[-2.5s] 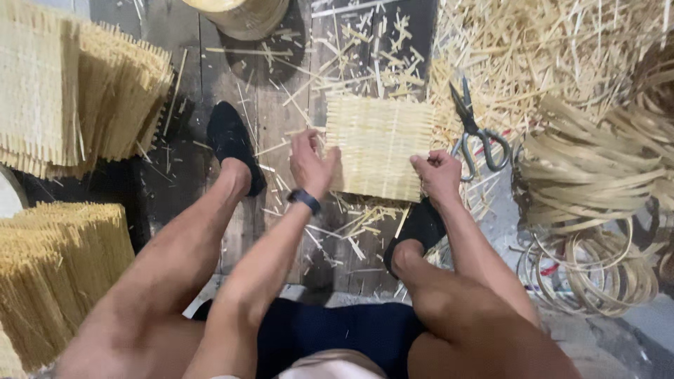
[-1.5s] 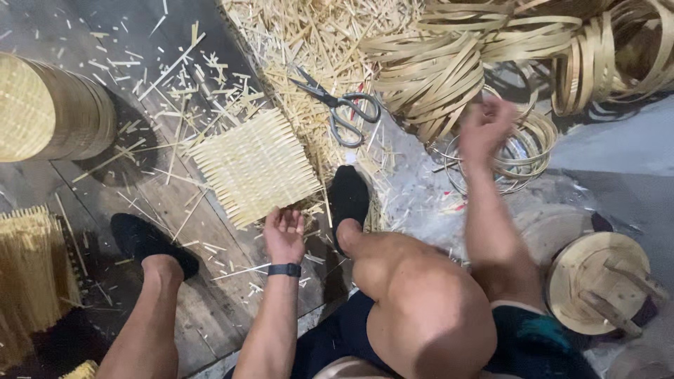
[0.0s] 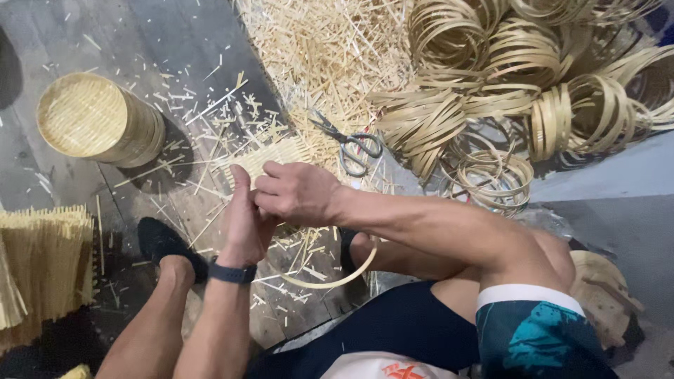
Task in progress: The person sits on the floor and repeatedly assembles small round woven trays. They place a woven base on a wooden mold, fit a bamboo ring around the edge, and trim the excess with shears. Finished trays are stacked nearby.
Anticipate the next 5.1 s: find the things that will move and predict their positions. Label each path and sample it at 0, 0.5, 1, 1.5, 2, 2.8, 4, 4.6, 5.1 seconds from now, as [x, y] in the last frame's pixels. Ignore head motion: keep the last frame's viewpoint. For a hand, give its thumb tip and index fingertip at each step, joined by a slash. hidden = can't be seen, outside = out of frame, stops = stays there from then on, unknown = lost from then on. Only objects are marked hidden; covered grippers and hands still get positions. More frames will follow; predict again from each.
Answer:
bamboo ring: [321, 244] [252, 139] [278, 181] [280, 187] [273, 188] [282, 177] [283, 176] [282, 172] [281, 178]
left hand: [233, 169]/[280, 187] [196, 168]/[219, 174] [215, 159]/[222, 178] [229, 162]/[231, 182] [214, 162]/[222, 179] [250, 192]/[244, 187] [251, 188]/[244, 188] [262, 149]/[261, 146] [264, 148]/[264, 151]
right hand: [269, 209]/[272, 200] [307, 118]/[295, 123] [295, 125]/[314, 153] [293, 130]/[293, 148] [294, 149]/[286, 136] [313, 159]/[317, 155] [315, 161]/[319, 160] [277, 217]/[264, 190] [271, 143]/[278, 146]

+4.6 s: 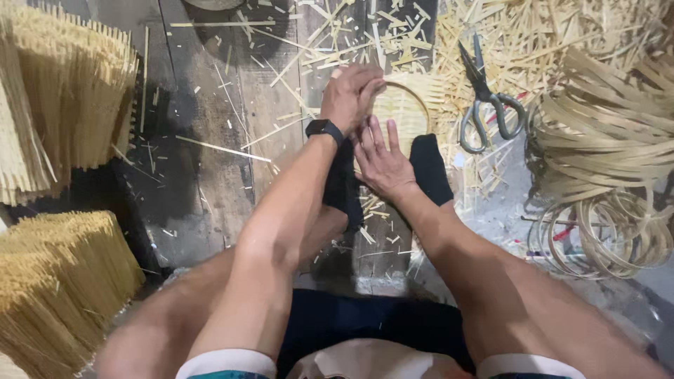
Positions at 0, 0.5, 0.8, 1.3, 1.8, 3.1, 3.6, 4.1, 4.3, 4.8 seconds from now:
woven bamboo base: [398, 114] [384, 132] [381, 132] [377, 156] [393, 141] [396, 150] [388, 132] [395, 141] stops
bamboo ring: [390, 124] [384, 130] [380, 130] [376, 151] [392, 135] [393, 148] [386, 130] [393, 139] stops
round wooden mold: hidden hidden hidden hidden hidden [399, 148] [388, 128] [396, 137] stops
metal shears: [483, 95] [483, 95] [483, 95] [483, 95] [483, 95] [485, 114] [470, 159] [452, 135] [451, 133] [454, 145]
left hand: [380, 83]/[379, 76] [381, 80]/[377, 80] [376, 80]/[369, 79] [341, 119]/[336, 117] [371, 130]/[362, 107] [392, 182]/[395, 130] [412, 156]/[380, 104] [415, 163]/[389, 111] stops
right hand: [356, 173]/[357, 135] [396, 80]/[401, 85] [400, 76]/[402, 89] [364, 97]/[372, 93] [564, 156]/[575, 138] [469, 134]/[496, 115] [462, 175]/[483, 159] [454, 156]/[479, 145] [456, 154]/[477, 143] [455, 163]/[474, 162]

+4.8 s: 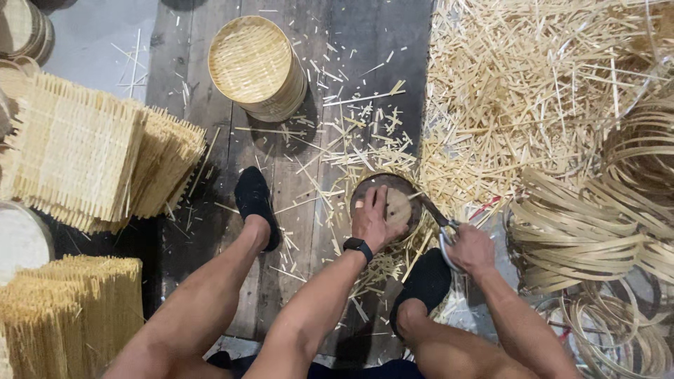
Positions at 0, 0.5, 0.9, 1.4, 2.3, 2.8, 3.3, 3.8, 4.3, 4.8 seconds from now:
woven bamboo base: [385, 206] [383, 209] [380, 208] [380, 210] [374, 217] [375, 222] stops
bamboo ring: [385, 206] [383, 209] [380, 208] [380, 210] [374, 217] [375, 222] stops
round wooden mold: [388, 206] [385, 209] [382, 208] [382, 210] [376, 217] [377, 222] stops
metal shears: [441, 221] [439, 209] [434, 205] [435, 208] [432, 209] [421, 211] [416, 213] [421, 217] [426, 217] [452, 198]
left hand: [404, 229]/[384, 186] [395, 236]/[386, 188] [387, 241]/[388, 189] [388, 238]/[384, 190] [388, 246]/[374, 197] [386, 246]/[380, 199] [374, 252]/[392, 215] [382, 254]/[382, 205] [382, 254]/[383, 205] [389, 247]/[384, 204]
right hand: [443, 237]/[461, 238] [449, 223]/[464, 221] [444, 221]/[460, 216] [445, 220]/[459, 215] [434, 226]/[454, 214] [427, 227]/[447, 216] [428, 234]/[446, 221] [433, 232]/[449, 230] [434, 230]/[451, 226] [443, 219]/[460, 222]

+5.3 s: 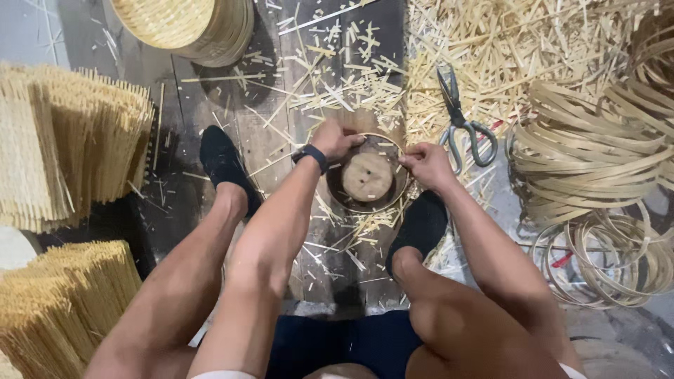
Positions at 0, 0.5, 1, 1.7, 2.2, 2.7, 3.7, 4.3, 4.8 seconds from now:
woven bamboo base: [368, 173] [366, 174] [369, 171] [370, 161] [377, 150] [338, 135] outside outside outside
bamboo ring: [368, 173] [366, 174] [369, 171] [370, 161] [377, 150] [338, 135] outside outside outside
round wooden mold: [368, 175] [364, 174] [369, 171] [371, 159] [386, 162] [425, 168] [409, 185] stops
left hand: [359, 138]/[354, 132] [355, 135]/[348, 130] [335, 164]/[329, 163] [350, 185]/[351, 188] [359, 161]/[361, 144] [297, 146]/[311, 141] [190, 30]/[197, 24] [175, 30]/[181, 20] [174, 28]/[177, 18]
right hand: [400, 159]/[406, 155] [401, 161]/[410, 159] [406, 171]/[408, 173] [402, 176]/[409, 177] [377, 173]/[402, 147] [445, 180]/[429, 158] [432, 193]/[418, 172] [429, 187]/[418, 166] [428, 183]/[413, 169]

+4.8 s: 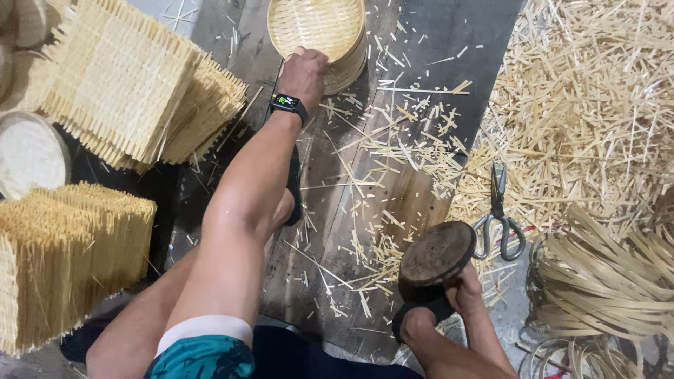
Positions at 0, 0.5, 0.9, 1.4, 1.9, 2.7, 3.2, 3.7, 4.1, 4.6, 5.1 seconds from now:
woven bamboo base: [316, 23] [326, 42] stops
bamboo ring: [316, 23] [326, 42] stops
round wooden mold: [437, 256] [412, 225] [398, 215] hidden hidden hidden hidden hidden hidden hidden hidden
woven bamboo base: [121, 76] [112, 82] [53, 46] [393, 218] [397, 220] [405, 214] stops
bundle of coiled bamboo strips: [602, 276] [602, 276] [602, 276] [602, 276] [602, 276] [602, 276] [602, 276] outside outside outside outside
left hand: [318, 69]/[324, 63] [166, 119]/[127, 102] [54, 79]/[60, 82] [363, 250]/[381, 234] [356, 210]/[348, 205] [337, 185]/[330, 178] [328, 171]/[315, 160] [313, 156]/[317, 166] [312, 164]/[310, 168] [300, 161]/[298, 171] [330, 161]/[322, 145]
right hand: [457, 263]/[444, 247] [443, 240]/[429, 237] [422, 254]/[415, 246] [445, 237]/[432, 232] [425, 235]/[432, 231] [543, 303]/[553, 301] [654, 314]/[634, 296] outside outside [673, 359]/outside outside

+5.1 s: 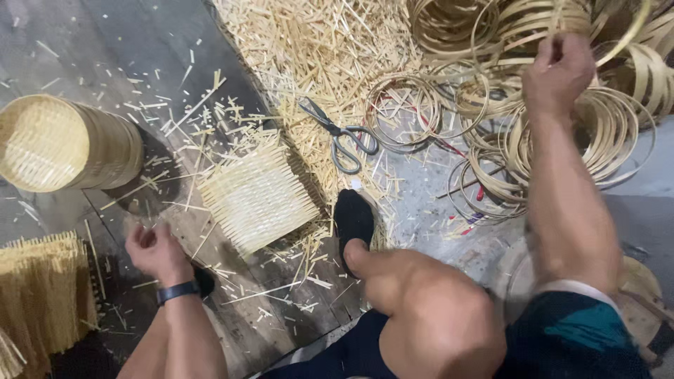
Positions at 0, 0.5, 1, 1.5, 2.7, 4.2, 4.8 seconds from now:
bamboo ring: [595, 32] [339, 259] [308, 297] [252, 217] [284, 221] [279, 199] [276, 202]
left hand: [167, 222]/[146, 218] [263, 220]/[267, 200] [202, 213]/[260, 237] [176, 219]/[195, 228] [214, 211]/[218, 208] [252, 217]/[244, 216] [250, 223]/[242, 223]
right hand: [542, 50]/[538, 50] [283, 219]/[280, 196] [237, 269]/[232, 262] [280, 156]/[277, 174] [297, 172]/[301, 167] [305, 180]/[309, 173] [298, 188]/[306, 176]

